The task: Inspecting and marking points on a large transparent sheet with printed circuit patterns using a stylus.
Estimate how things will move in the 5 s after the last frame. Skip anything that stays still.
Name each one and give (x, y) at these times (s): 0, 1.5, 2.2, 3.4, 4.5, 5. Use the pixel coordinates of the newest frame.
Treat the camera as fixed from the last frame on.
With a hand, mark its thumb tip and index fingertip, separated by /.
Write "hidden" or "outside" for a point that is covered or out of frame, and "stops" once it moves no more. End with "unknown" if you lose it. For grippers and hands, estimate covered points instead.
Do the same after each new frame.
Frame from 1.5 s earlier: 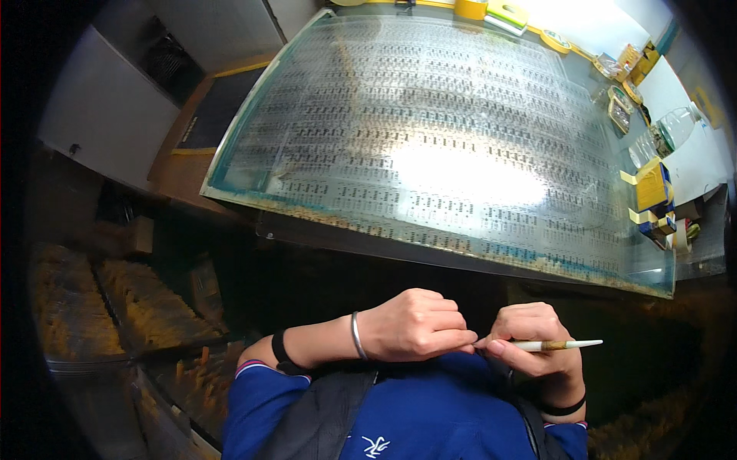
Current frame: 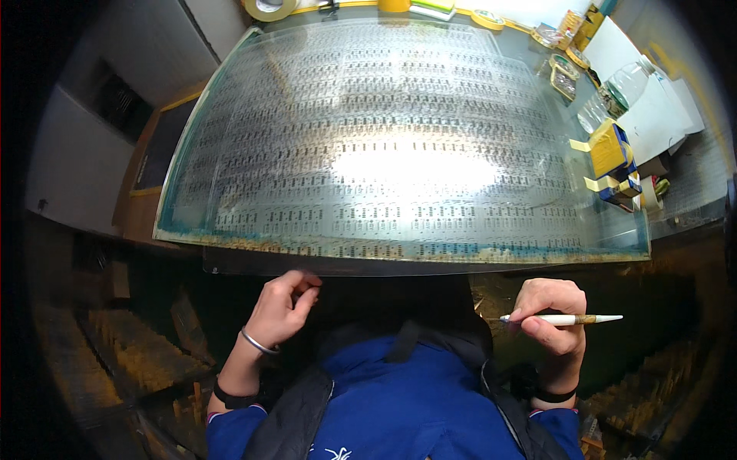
white stylus with tape band: (562, 319) (584, 317) (581, 317) (605, 311) (593, 310) (599, 298)
transparent sheet with printed circuit patterns: (386, 147) (395, 134) (395, 131) (400, 121) (385, 92) (403, 111)
left hand: (319, 294)/(317, 288) (216, 250)/(218, 225) (196, 249)/(195, 226) (207, 242)/(205, 213) (239, 266)/(237, 223) (285, 260)/(272, 213)
right hand: (524, 327)/(516, 317) (565, 289)/(573, 275) (546, 299)/(566, 290) (613, 290)/(612, 245) (574, 282)/(576, 246) (588, 269)/(604, 239)

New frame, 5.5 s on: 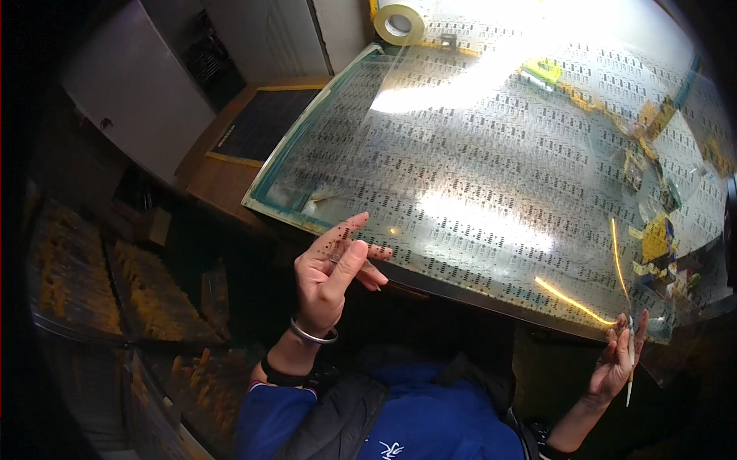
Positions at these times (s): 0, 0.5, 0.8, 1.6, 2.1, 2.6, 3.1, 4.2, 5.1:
white stylus with tape band: (631, 360) (630, 360) (631, 361) (624, 362) (622, 357) (623, 353) (624, 351) (615, 349) (610, 362)
transparent sheet with printed circuit patterns: (512, 167) (518, 164) (518, 169) (543, 148) (547, 129) (555, 137) (559, 136) (601, 129) (502, 170)
left hand: (357, 244)/(364, 215) (345, 242)/(356, 214) (344, 243)/(354, 216) (331, 269)/(334, 234) (338, 271)/(338, 246) (339, 273)/(338, 248) (342, 269)/(339, 247) (385, 265)/(394, 222) (320, 240)/(316, 216)
right hand: (629, 333)/(645, 311) (629, 336)/(645, 314) (630, 336)/(646, 313) (626, 336)/(642, 318) (625, 332)/(641, 316) (624, 330)/(640, 313) (624, 327)/(638, 314) (609, 325)/(627, 301) (589, 338)/(601, 313)

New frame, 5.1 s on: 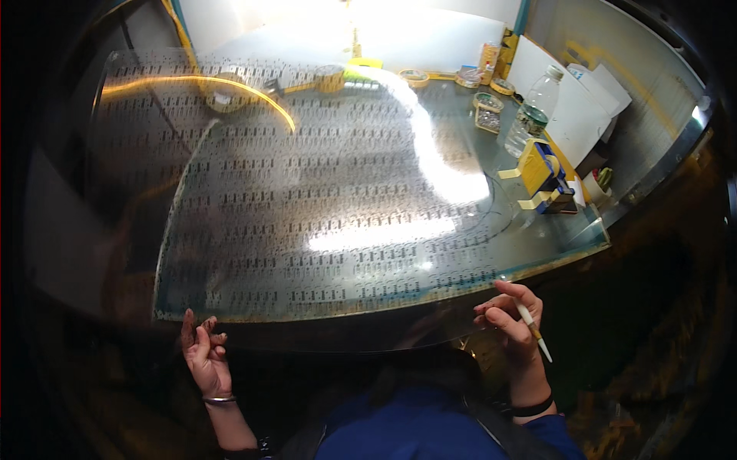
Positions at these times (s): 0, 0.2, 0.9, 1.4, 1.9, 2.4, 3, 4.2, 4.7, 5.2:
white stylus with tape band: (531, 325) (535, 324) (544, 323) (539, 316) (544, 302) (543, 304) (546, 304) (550, 304) (550, 305) (576, 274)
transparent sheet with printed circuit patterns: (311, 195) (316, 203) (320, 188) (333, 195) (330, 199) (338, 221) (332, 223) (300, 237) (291, 237) (319, 225)
left hand: (198, 329)/(187, 308) (198, 328)/(188, 308) (199, 331)/(189, 309) (192, 328)/(179, 307) (197, 331)/(186, 306) (198, 328)/(195, 308) (200, 329)/(195, 307) (211, 333)/(198, 308) (214, 333)/(200, 308) (280, 378)/(293, 383)
right hand: (492, 314)/(495, 283) (498, 314)/(504, 282) (511, 314)/(518, 278) (504, 319)/(512, 283) (521, 283)/(528, 258) (513, 276)/(522, 259) (516, 276)/(523, 258) (523, 274)/(529, 259) (523, 276)/(530, 260) (574, 243)/(576, 220)

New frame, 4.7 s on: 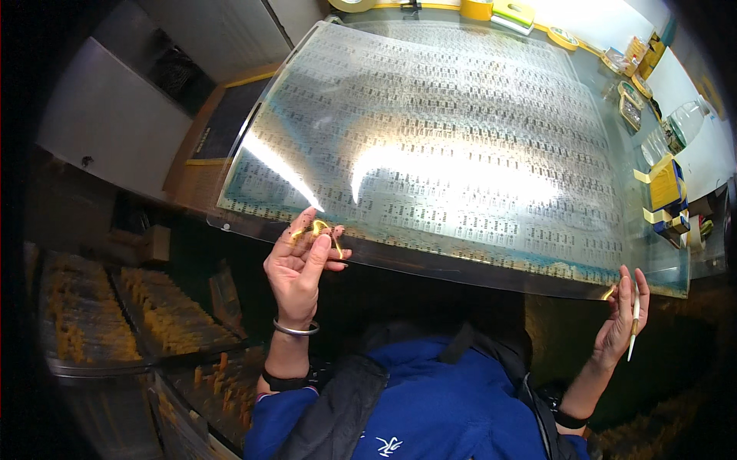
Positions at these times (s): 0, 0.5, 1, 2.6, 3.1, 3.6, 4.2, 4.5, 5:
white stylus with tape band: (636, 319) (667, 302) (625, 274) (492, 241) (505, 229) (476, 237) (477, 242) (469, 245) (483, 224)
transparent sheet with printed circuit patterns: (438, 155) (476, 153) (467, 150) (460, 171) (458, 153) (458, 145) (455, 142) (454, 139) (461, 136)
left hand: (324, 237)/(313, 206) (379, 302)/(389, 309) (377, 277)/(363, 213) (380, 294)/(372, 254) (380, 287)/(373, 235) (375, 271)/(366, 219) (378, 275)/(356, 201) (377, 273)/(343, 191) (377, 275)/(348, 188)
right hand: (628, 280)/(637, 268) (678, 272)/(684, 253) (652, 254)/(615, 200) (441, 232)/(439, 221) (447, 233)/(444, 225) (426, 235)/(425, 229) (427, 239)/(425, 233) (424, 248)/(423, 243) (436, 214)/(428, 210)

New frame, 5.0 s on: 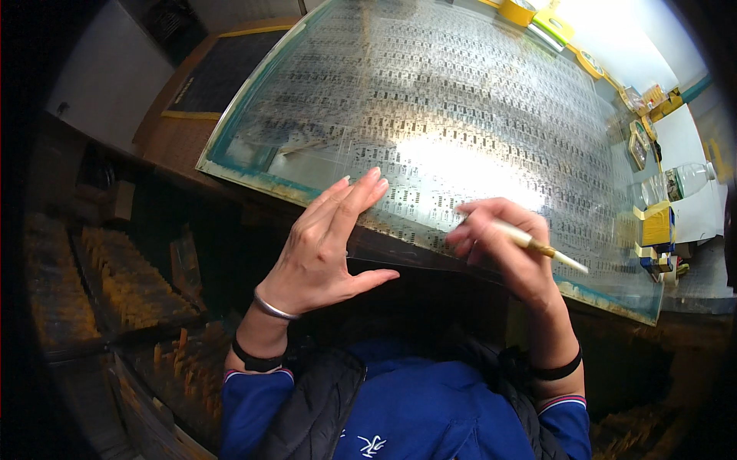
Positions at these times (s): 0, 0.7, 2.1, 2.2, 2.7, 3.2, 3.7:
white stylus with tape band: (521, 239) (613, 292) (626, 293) (624, 286) (624, 278) (631, 285) (593, 311)
transparent sheet with printed circuit patterns: (486, 136) (486, 136) (467, 182) (469, 183) (471, 181) (470, 168) (489, 132)
left hand: (387, 273)/(379, 172) (384, 279)/(392, 200) (361, 307)/(378, 302) (349, 307)/(367, 306) (339, 308)/(359, 313) (306, 224)/(330, 222) (408, 269)/(424, 223)
right hand: (475, 220)/(460, 212) (611, 268)/(582, 273) (629, 256)/(620, 252) (624, 251)/(620, 250) (621, 247)/(623, 250) (627, 246)/(632, 257) (579, 279)/(588, 283)

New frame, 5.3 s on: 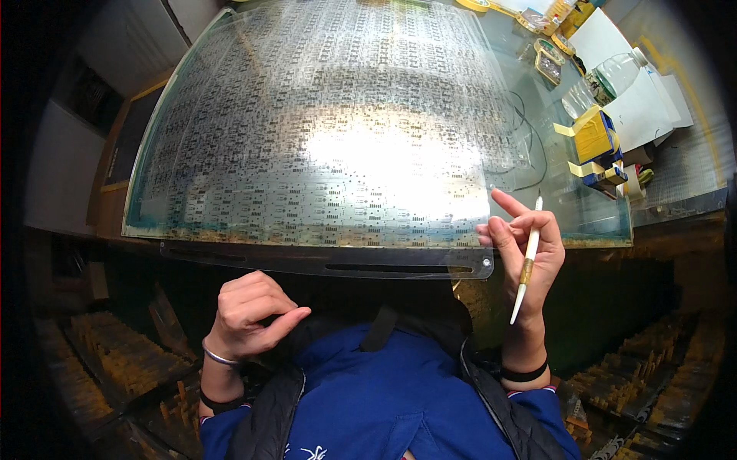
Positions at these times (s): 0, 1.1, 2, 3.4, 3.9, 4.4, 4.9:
white stylus with tape band: hidden (539, 255) (546, 243) (441, 276) (435, 275) (474, 268) (470, 272)
left hand: (302, 310)/(292, 314) (302, 298)/(296, 279) (326, 283)/(341, 292) (338, 274)/(360, 259) (336, 274)/(359, 259) (334, 271)/(359, 254) (351, 266)/(383, 258)

